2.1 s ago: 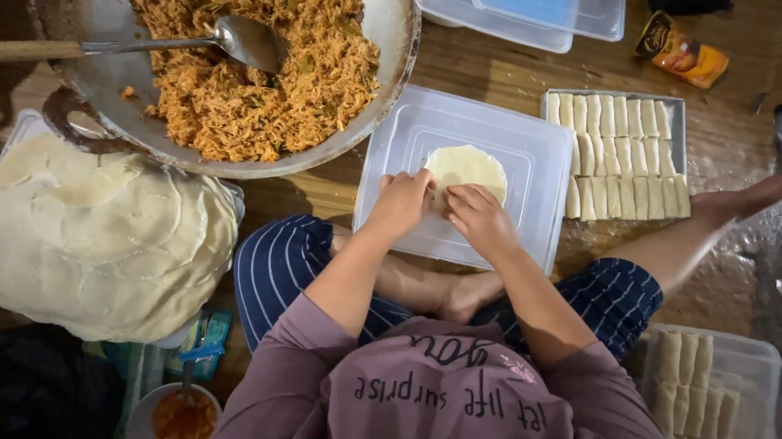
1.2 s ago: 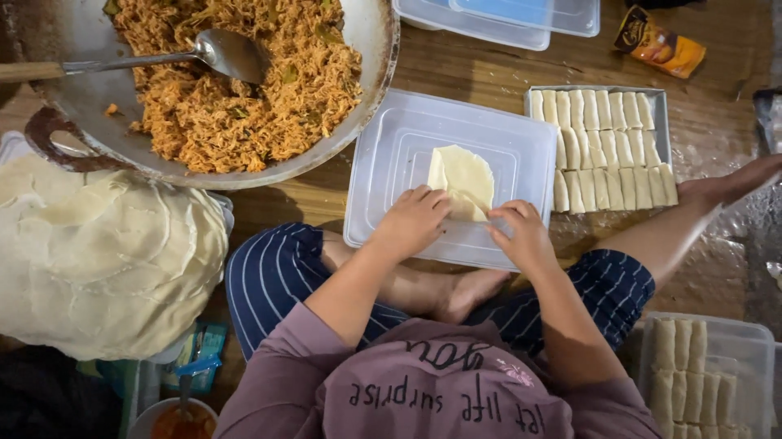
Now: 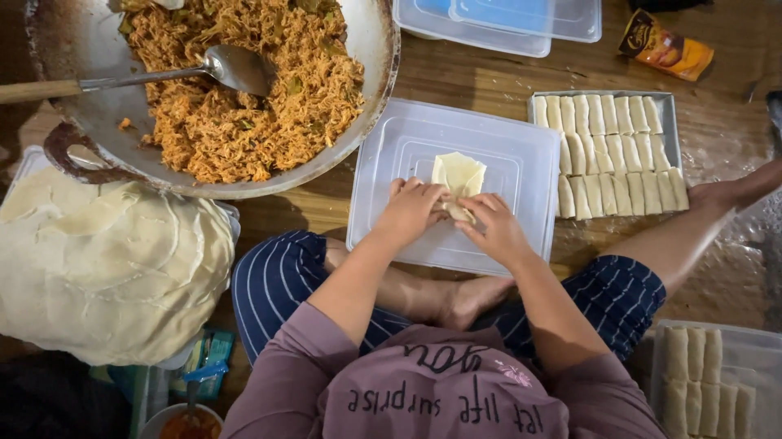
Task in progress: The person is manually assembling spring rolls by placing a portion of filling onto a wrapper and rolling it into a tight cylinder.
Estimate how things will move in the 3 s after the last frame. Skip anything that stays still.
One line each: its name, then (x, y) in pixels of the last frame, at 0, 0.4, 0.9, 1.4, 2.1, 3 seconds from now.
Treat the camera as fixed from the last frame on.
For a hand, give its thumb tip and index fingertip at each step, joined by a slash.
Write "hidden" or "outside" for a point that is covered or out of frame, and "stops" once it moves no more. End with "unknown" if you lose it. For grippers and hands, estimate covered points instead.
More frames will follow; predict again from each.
pale spring roll wrapper: (457, 185) (459, 176) (459, 168) (460, 174) (474, 164) (465, 165)
left hand: (444, 216)/(445, 196) (446, 203)/(441, 185) (449, 162)/(447, 155) (445, 194)/(448, 177) (459, 175)/(459, 136) (414, 150)/(470, 146)
right hand: (457, 223)/(458, 203) (469, 199)/(464, 192) (479, 175)/(468, 169) (471, 197)/(469, 179) (486, 180)/(482, 155) (464, 195)/(485, 147)

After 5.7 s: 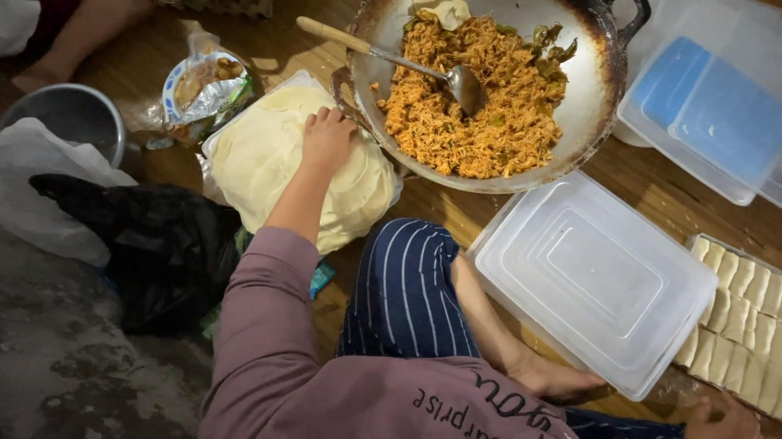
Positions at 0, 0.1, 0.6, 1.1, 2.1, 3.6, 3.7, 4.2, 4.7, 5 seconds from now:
pale spring roll wrapper: hidden hidden hidden hidden (330, 151) (612, 381) (616, 381) (645, 397) (625, 405) (662, 339)
left hand: (359, 142)/(352, 129) (353, 127)/(349, 124) (365, 181)/(364, 155) (358, 158)/(345, 148) (342, 160)/(335, 158) (603, 355)/(629, 351) (604, 354)/(632, 348) (628, 426)/(628, 384) (629, 358)/(617, 362) (654, 309)/(643, 310)

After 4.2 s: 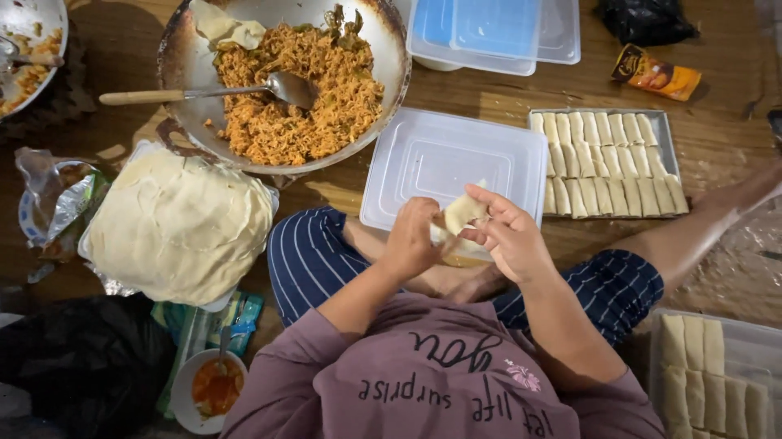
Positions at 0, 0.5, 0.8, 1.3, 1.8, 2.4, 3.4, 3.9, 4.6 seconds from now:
pale spring roll wrapper: (461, 219) (466, 237) (463, 177) (427, 152) (410, 176) (409, 176) (426, 153) (430, 157) (431, 160)
portion of orange shredded filling: hidden hidden hidden hidden hidden (334, 107) (423, 167) (431, 170) (433, 169)
left hand: (459, 246)/(441, 216) (446, 202)/(448, 211) (440, 158)/(441, 165) (417, 197)/(412, 192) (404, 174)/(400, 170) (403, 177)/(400, 174) (413, 169)/(411, 161) (419, 175)/(422, 162) (420, 169)/(419, 165)
right hand: (479, 226)/(472, 189) (499, 211)/(495, 219) (492, 168)/(490, 173) (452, 199)/(451, 189) (329, 114)/(338, 97) (333, 118)/(332, 98) (431, 179)/(433, 169) (430, 178)/(432, 159) (450, 173)/(445, 167)

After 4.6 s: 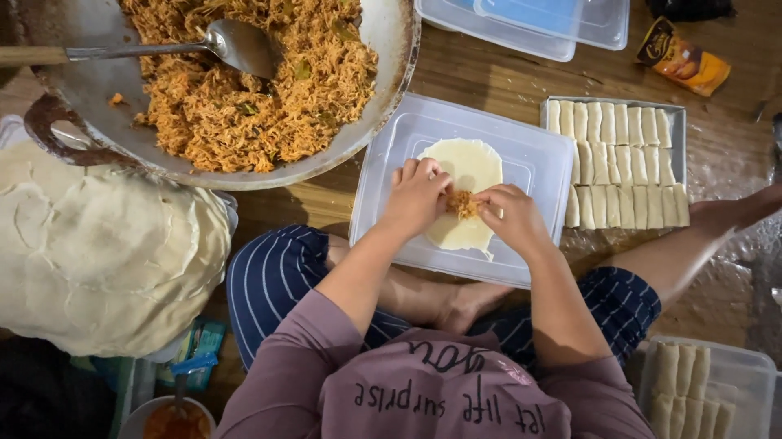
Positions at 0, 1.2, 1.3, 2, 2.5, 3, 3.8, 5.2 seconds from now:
pale spring roll wrapper: (461, 191) (460, 193) (460, 193) (461, 186) (456, 179) (470, 182) (464, 179) (476, 154)
left hand: (446, 201)/(445, 195) (434, 200)/(432, 198) (432, 205)/(430, 198) (432, 205)/(426, 202) (409, 206)/(409, 208) (454, 230)/(457, 207) (446, 221)/(447, 199) (459, 170)/(459, 159)
right hand: (483, 211)/(478, 203) (480, 249)/(480, 238) (479, 248)/(479, 242) (485, 206)/(481, 202) (439, 222)/(439, 208) (500, 226)/(502, 221) (466, 220)/(469, 198) (486, 177)/(482, 157)

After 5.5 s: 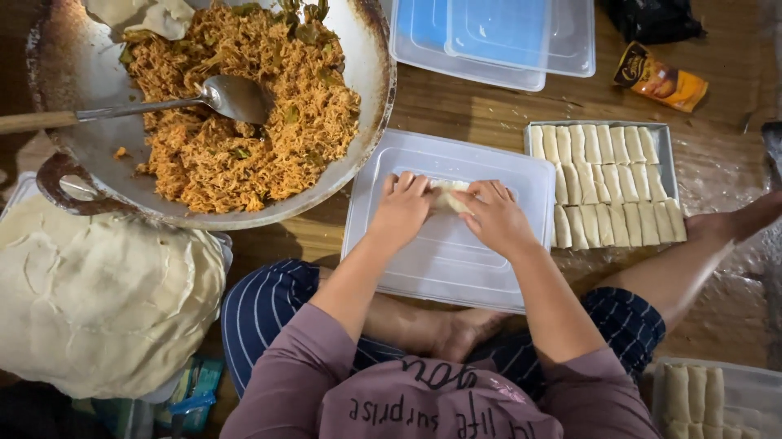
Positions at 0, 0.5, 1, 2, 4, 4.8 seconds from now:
pale spring roll wrapper: (447, 195) (451, 180) (449, 203) (602, 184) hidden hidden
pale spring roll wrapper: hidden hidden hidden hidden (143, 285) outside
left hand: (434, 209)/(432, 194) (447, 195)/(431, 156) (398, 168)/(465, 178) (440, 195)/(453, 186) (108, 297)/(110, 295) outside
right hand: (464, 217)/(463, 198) (468, 202)/(465, 167) (449, 219)/(460, 163) (600, 185)/(615, 179) unknown

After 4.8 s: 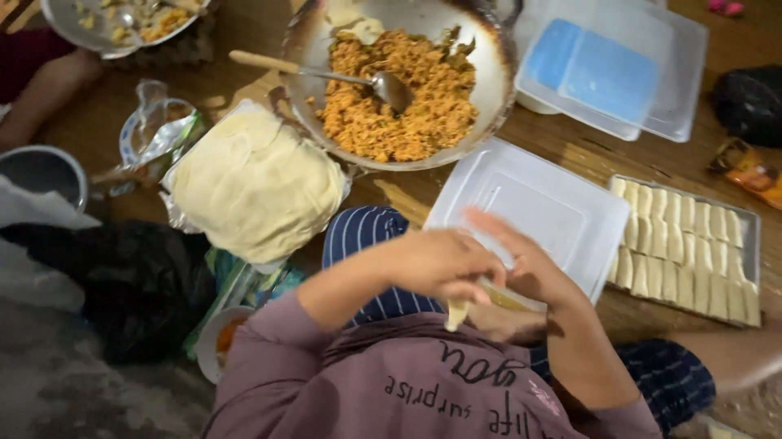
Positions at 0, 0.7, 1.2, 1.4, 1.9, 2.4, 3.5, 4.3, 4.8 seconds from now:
pale spring roll wrapper: (459, 309) (533, 305) (528, 307) (526, 287) (534, 179) (514, 211) (482, 193) (485, 195) (487, 201)
portion of orange shredded filling: hidden hidden hidden hidden hidden hidden (427, 132) (435, 134) (443, 138)
left hand: (478, 304)/(497, 279) (504, 271)/(503, 285) (497, 282)/(495, 292) (496, 277)/(493, 276) (523, 196)/(517, 195) (508, 240)/(494, 227) (484, 210)/(486, 208) (479, 203)/(486, 200) (483, 213)/(488, 206)
right hand: (488, 272)/(480, 242) (558, 302)/(552, 296) (562, 303)/(555, 310) (561, 282)/(548, 285) (569, 217)/(571, 216) (538, 220)/(536, 225) (423, 136)/(427, 126) (433, 140)/(430, 131) (440, 147)/(440, 139)

